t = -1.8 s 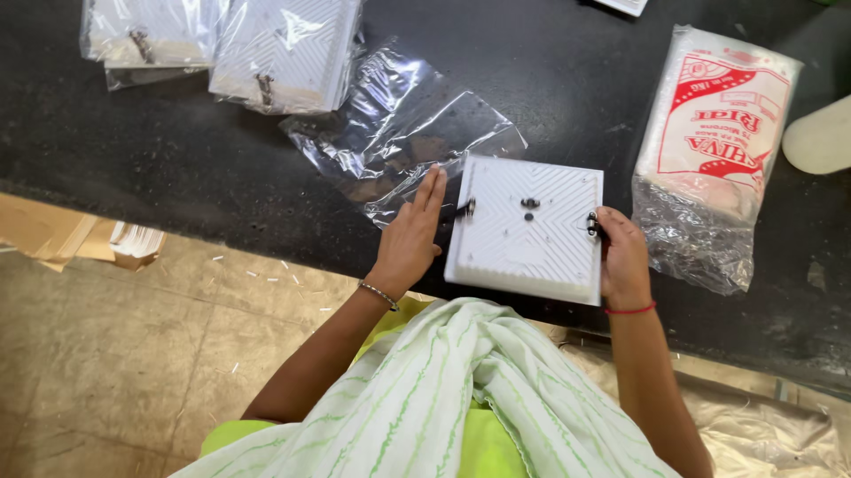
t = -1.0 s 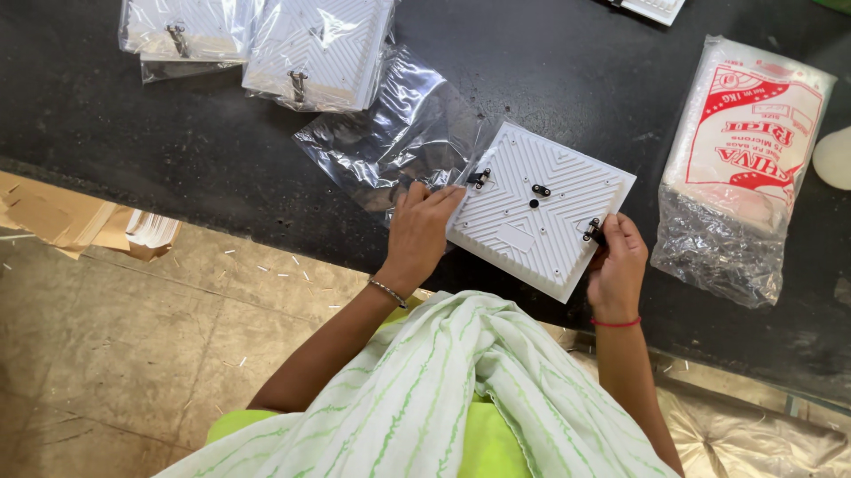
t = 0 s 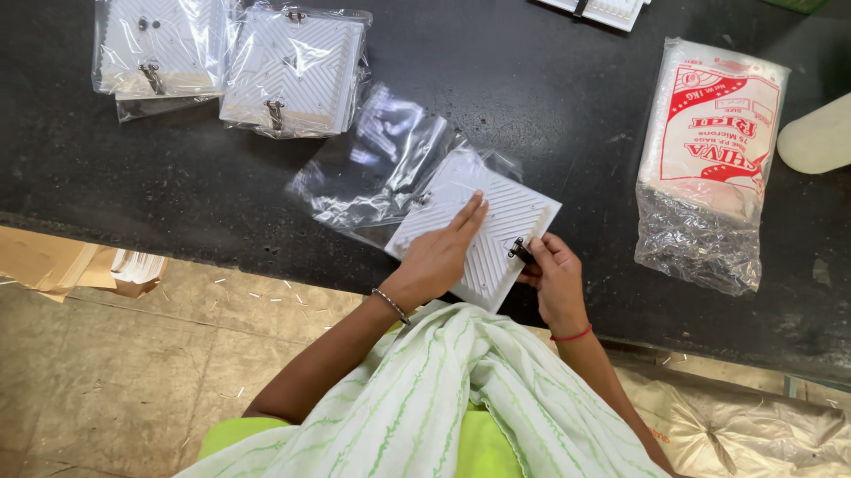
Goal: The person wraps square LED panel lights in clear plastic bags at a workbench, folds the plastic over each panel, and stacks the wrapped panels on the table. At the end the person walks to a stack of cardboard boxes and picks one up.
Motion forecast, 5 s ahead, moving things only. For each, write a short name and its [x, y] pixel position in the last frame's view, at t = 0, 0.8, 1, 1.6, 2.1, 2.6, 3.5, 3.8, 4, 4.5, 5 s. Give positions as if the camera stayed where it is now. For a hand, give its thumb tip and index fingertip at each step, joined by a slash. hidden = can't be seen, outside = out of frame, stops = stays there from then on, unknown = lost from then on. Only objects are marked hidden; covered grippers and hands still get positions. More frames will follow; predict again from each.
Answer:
square white LED panel: [473, 231] [476, 197] [464, 200] [449, 177] [434, 156] [450, 247] [454, 248] [450, 249] [452, 249] [458, 245] [461, 244]
clear plastic bag: [399, 173] [404, 165] [425, 179] [455, 187] [451, 169] [457, 230] [460, 238] [455, 239] [457, 240] stops
left hand: [448, 258]/[480, 203] [440, 259]/[480, 206] [460, 252]/[506, 199] [372, 252]/[376, 178] [424, 202]/[422, 168] [417, 204]/[412, 201] [444, 190]/[453, 180] [443, 195]/[444, 155] [447, 196]/[444, 171] [455, 210]/[453, 203] [541, 206]/[542, 199]
right hand: [535, 240]/[524, 240] [533, 215]/[522, 210] [524, 221]/[513, 215] [498, 196]/[491, 191] [504, 193]/[486, 187] [522, 231]/[472, 201] [470, 186]/[461, 198] [463, 187]/[459, 203] [468, 187]/[456, 199] [467, 186]/[459, 195] [503, 208]/[492, 187]

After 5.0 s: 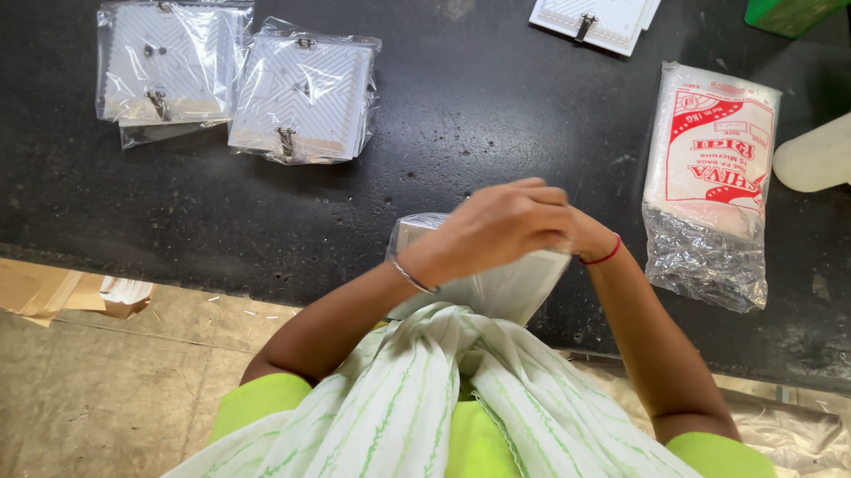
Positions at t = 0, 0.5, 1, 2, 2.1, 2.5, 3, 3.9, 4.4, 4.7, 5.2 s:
square white LED panel: [481, 272] [470, 274] [468, 273] [318, 85] [289, 58] [260, 55] [239, 55] stops
clear plastic bag: [481, 268] [470, 272] [468, 270] [318, 82] [289, 57] [261, 53] [240, 55] stops
left hand: [571, 242]/[571, 234] [467, 225]/[468, 222] [439, 229]/[453, 232] [162, 239]/[155, 223] [148, 250]/[142, 234] [173, 239]/[177, 227] [428, 235]/[434, 225] [622, 327]/[632, 320] [690, 259]/[718, 213] [682, 245]/[726, 204] [679, 259]/[712, 219]
right hand: [519, 234]/[506, 213] [478, 214]/[462, 216] [470, 219]/[466, 222] [321, 56]/[328, 64] [292, 37]/[302, 50] [270, 36]/[285, 48] [528, 244]/[513, 243] [717, 218]/[726, 201] [728, 231]/[732, 222] [714, 231]/[723, 231] [719, 236]/[731, 233]

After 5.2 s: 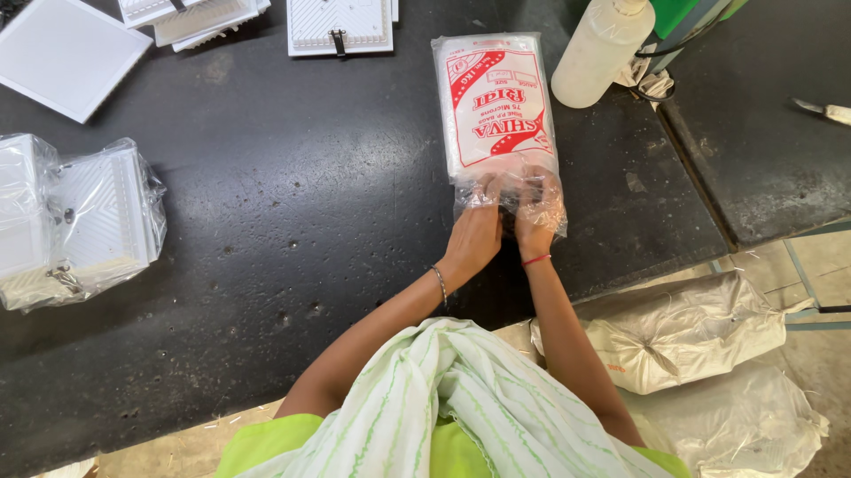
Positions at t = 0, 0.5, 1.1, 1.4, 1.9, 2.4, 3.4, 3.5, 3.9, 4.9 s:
clear plastic bag: hidden hidden hidden hidden [537, 241] [663, 318] [284, 306] [276, 302] [165, 332] [117, 315]
left hand: [492, 221]/[496, 176] [502, 220]/[511, 175] [506, 214]/[519, 173] [521, 208]/[527, 176] [526, 199]/[536, 167] [513, 218]/[522, 185] [143, 308]/[115, 302] [181, 307]/[32, 279] [58, 257]/[35, 255] outside/[18, 314]
right hand: [520, 183]/[530, 176] [523, 181]/[529, 182] [528, 187]/[529, 189] [529, 204]/[531, 205] [564, 291]/[565, 294] outside [376, 202]/[370, 187] [317, 202]/[308, 188] [177, 228]/[173, 214] [177, 188]/[195, 201]

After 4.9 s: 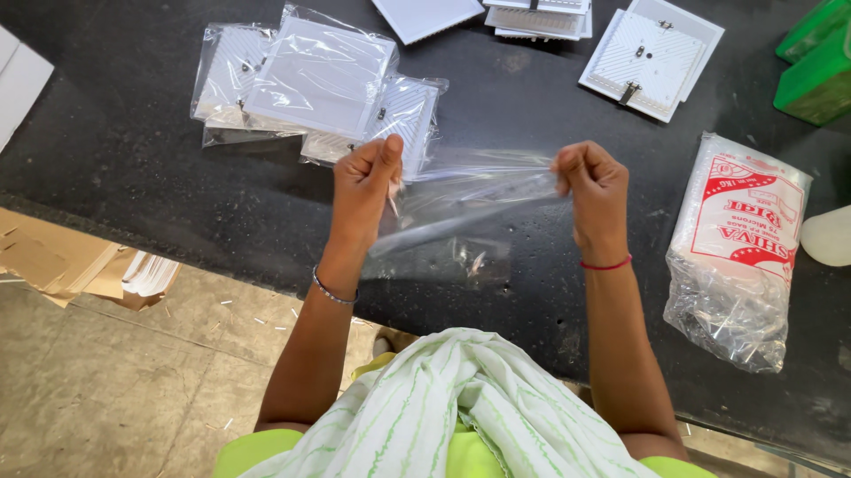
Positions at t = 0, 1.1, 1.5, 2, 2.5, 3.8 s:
clear plastic bag: [459, 212] [496, 215] [446, 253] [463, 265] [492, 267] [432, 233]
left hand: [398, 141]/[408, 172] [543, 297]/[575, 248] [466, 328]/[468, 302] [524, 357]/[534, 303] [439, 276]/[416, 256] [482, 271]/[485, 235]
right hand: [566, 149]/[557, 164] [542, 281]/[524, 256] [504, 314]/[490, 292] [483, 306]/[464, 274] [428, 267]/[428, 198] [510, 280]/[490, 242]

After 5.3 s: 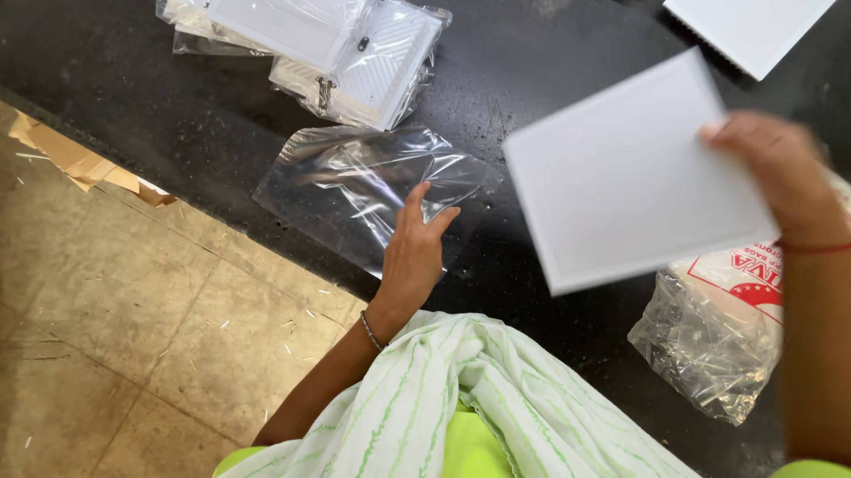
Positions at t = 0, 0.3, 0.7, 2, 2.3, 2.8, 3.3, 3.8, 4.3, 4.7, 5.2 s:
clear plastic bag: [372, 193] [358, 195] [360, 203] [511, 227] [502, 227] [514, 220] [486, 281] [489, 305] [485, 306] [489, 308] [492, 311]
square white LED panel: [636, 173] [548, 245] [517, 233] [476, 218] [463, 211] [489, 259] [474, 303] [485, 316] [481, 315] [486, 316] [491, 317]
left hand: [432, 233]/[454, 207] [427, 241]/[443, 202] [434, 256]/[453, 215] [525, 218]/[542, 175] [519, 221]/[522, 188] [451, 212]/[452, 192] [448, 246]/[441, 237] [483, 260]/[495, 257] [490, 266]/[488, 243] [493, 269]/[498, 248] [530, 290]/[535, 289]
right hand: [717, 132]/[710, 137] [606, 212]/[589, 218] [573, 227]/[558, 222] [529, 245]/[523, 230] [543, 248]/[534, 234] [538, 247]/[518, 222] [501, 270]/[486, 248] [501, 257]/[491, 255] [503, 252]/[489, 249] [503, 260]/[489, 258] [510, 267]/[494, 251]

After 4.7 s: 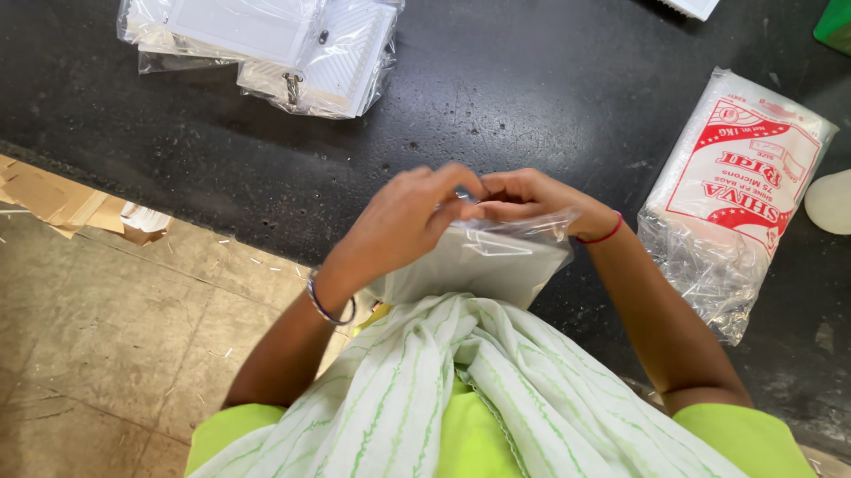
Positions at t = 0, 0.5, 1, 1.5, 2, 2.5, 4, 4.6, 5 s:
clear plastic bag: [479, 259] [481, 260] [475, 251] [470, 196] outside outside outside stops
square white LED panel: [476, 266] [481, 264] [476, 256] [474, 199] outside outside outside stops
square white LED panel: hidden hidden hidden outside outside outside outside [498, 122] [546, 146]
left hand: [474, 210]/[475, 189] [511, 223]/[515, 220] [457, 232]/[468, 217] [381, 193]/[359, 156] [341, 224]/[321, 196] [216, 228]/[195, 201] [194, 174]/[192, 152] [425, 233]/[440, 210] [543, 313]/[564, 297]
right hand: [485, 210]/[472, 214] [492, 217]/[476, 206] [477, 202]/[482, 214] [519, 157]/[521, 155] [422, 24]/outside [233, 32]/[207, 18] outside [560, 181]/[559, 174] [667, 334]/[678, 328]

